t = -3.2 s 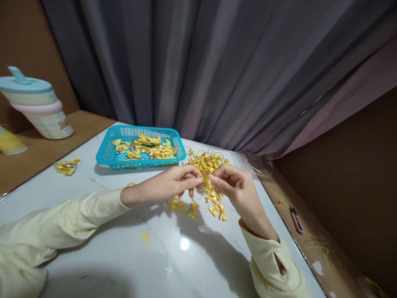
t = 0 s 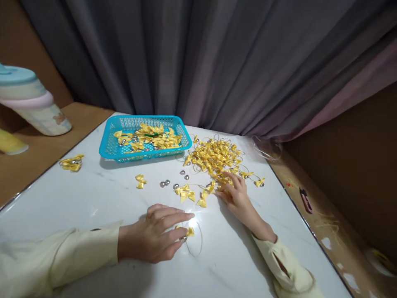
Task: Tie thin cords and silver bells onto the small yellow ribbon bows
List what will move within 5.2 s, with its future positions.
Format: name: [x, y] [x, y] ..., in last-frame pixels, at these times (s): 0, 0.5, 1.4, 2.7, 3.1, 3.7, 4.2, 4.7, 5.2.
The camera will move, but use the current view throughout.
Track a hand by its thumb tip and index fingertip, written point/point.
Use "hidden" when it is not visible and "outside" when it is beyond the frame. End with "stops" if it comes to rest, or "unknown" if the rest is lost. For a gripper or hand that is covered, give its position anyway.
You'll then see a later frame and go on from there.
small gold tie strip: hidden hidden [246, 177] [188, 187] [187, 189] [186, 189] [179, 191] [186, 196] [187, 194]
left hand: [178, 234]/[186, 232] [177, 223]/[188, 218] [178, 220]/[188, 217] [183, 187]/[187, 184] [183, 188]/[180, 192] [180, 183]/[176, 186] [176, 180]/[175, 179] [183, 192]/[181, 200] [185, 194]/[183, 199]
right hand: [220, 190]/[221, 192] [244, 178]/[244, 176] [253, 175]/[251, 176] [194, 187]/[193, 194] [193, 190]/[192, 193] [200, 190]/[196, 186] [198, 203]/[187, 192] [194, 197]/[191, 193] [196, 190]/[192, 189]

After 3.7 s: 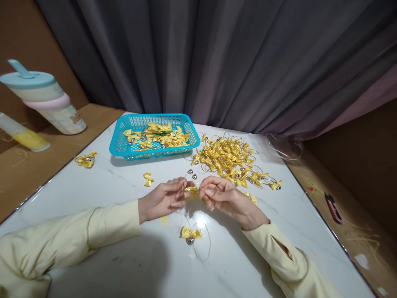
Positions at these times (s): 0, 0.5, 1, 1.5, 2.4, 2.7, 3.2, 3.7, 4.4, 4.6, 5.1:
small gold tie strip: [192, 190] [186, 191] [193, 197] [194, 194] [195, 197] stops
left hand: [186, 183]/[182, 185] [183, 180]/[181, 178] [189, 193]/[187, 201] [192, 195]/[190, 200] [193, 200]/[192, 206] [195, 200]/[195, 207] [195, 199]/[193, 205] [196, 199]/[194, 208] [196, 202]/[193, 209] [195, 196]/[193, 208] [197, 200]/[194, 206]
right hand: [208, 192]/[204, 187] [206, 205]/[194, 193] [201, 199]/[198, 194] [203, 191]/[200, 189] [194, 191]/[201, 204] [193, 191]/[201, 205] [195, 200]/[197, 206] [196, 201]/[198, 206] stops

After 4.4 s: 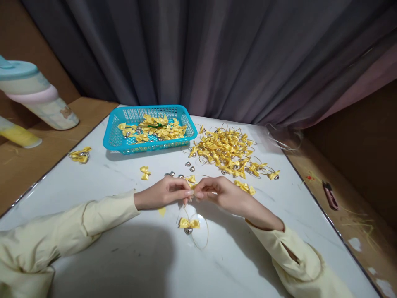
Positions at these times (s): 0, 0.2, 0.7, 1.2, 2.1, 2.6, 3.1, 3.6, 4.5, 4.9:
yellow ribbon bow with silver bell and cord loop: [189, 224] [189, 224] [189, 224] [189, 224] [190, 225] [192, 206] [192, 199] [193, 194] [188, 208] [186, 211]
small gold tie strip: [193, 192] [193, 191] [194, 191] [193, 193] [216, 189] [194, 237] [195, 207] [202, 198] [197, 209] [195, 218]
left hand: [193, 193]/[190, 201] [192, 188]/[190, 199] [194, 191]/[191, 198] [193, 193]/[189, 200] [191, 226]/[187, 218] [191, 209]/[186, 206] [192, 202]/[188, 200] [195, 199]/[189, 197] [195, 223]/[192, 205] [196, 224]/[192, 223]
right hand: [195, 194]/[195, 198] [195, 193]/[195, 197] [196, 193]/[196, 198] [193, 194]/[193, 200] [220, 190]/[216, 194] [200, 231]/[197, 240] [201, 203]/[196, 210] [205, 198]/[202, 207] [200, 209]/[201, 214] [196, 220]/[197, 223]

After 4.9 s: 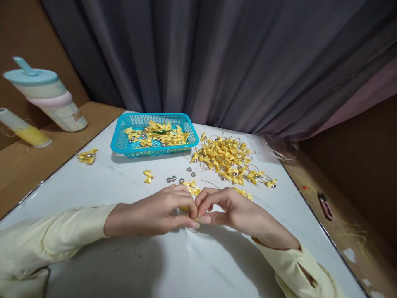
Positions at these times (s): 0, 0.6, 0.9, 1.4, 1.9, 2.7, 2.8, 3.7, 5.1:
small gold tie strip: [197, 219] [197, 223] [197, 224] [197, 225] [195, 223] hidden hidden [198, 222] [205, 204]
left hand: [197, 225]/[194, 224] [196, 229]/[192, 230] [195, 230]/[192, 231] [194, 232]/[192, 231] [194, 232]/[192, 230] [195, 227]/[192, 230] [195, 227]/[191, 231] [195, 225]/[192, 229] [188, 206]/[186, 202]
right hand: [198, 220]/[198, 224] [200, 224]/[198, 226] [201, 226]/[197, 228] [200, 227]/[197, 231] [199, 225]/[196, 231] [203, 225]/[196, 231] [202, 224]/[196, 230] [201, 225]/[197, 228] [214, 206]/[209, 214]

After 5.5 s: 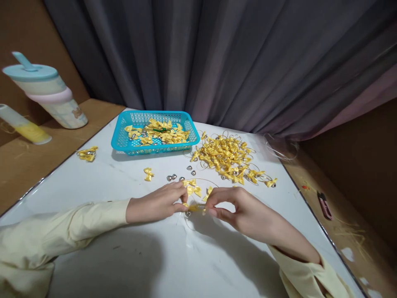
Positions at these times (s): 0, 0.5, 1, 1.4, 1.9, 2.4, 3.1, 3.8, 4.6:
yellow ribbon bow with silver bell and cord loop: [190, 208] [191, 206] [193, 207] [193, 210] [198, 197] [197, 201] [196, 200] [196, 197] [195, 196]
small gold tie strip: [203, 209] [195, 217] [193, 214] [194, 219] [195, 215] hidden hidden hidden hidden
left hand: [189, 206]/[185, 205] [191, 205]/[190, 204] [192, 207]/[196, 207] [193, 210]/[197, 209] [196, 204]/[196, 200] [199, 204]/[194, 209] [197, 203]/[194, 209] [197, 200]/[193, 207] [195, 200]/[192, 209]
right hand: [213, 210]/[208, 219] [207, 221]/[197, 222] [207, 209]/[197, 214] [208, 210]/[197, 216] [209, 206]/[200, 211] [213, 206]/[203, 209] [211, 206]/[203, 209] [211, 204]/[203, 207] [208, 205]/[198, 205]

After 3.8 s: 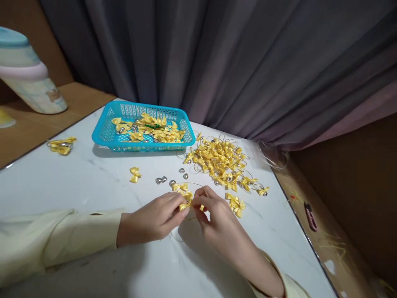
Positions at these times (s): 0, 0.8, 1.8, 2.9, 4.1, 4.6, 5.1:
right hand: [201, 214]/[192, 218] [198, 216]/[187, 215] [200, 215]/[192, 218] [193, 212]/[189, 203] [189, 210]/[191, 198] [186, 217]/[178, 209] [205, 179]/[200, 166]

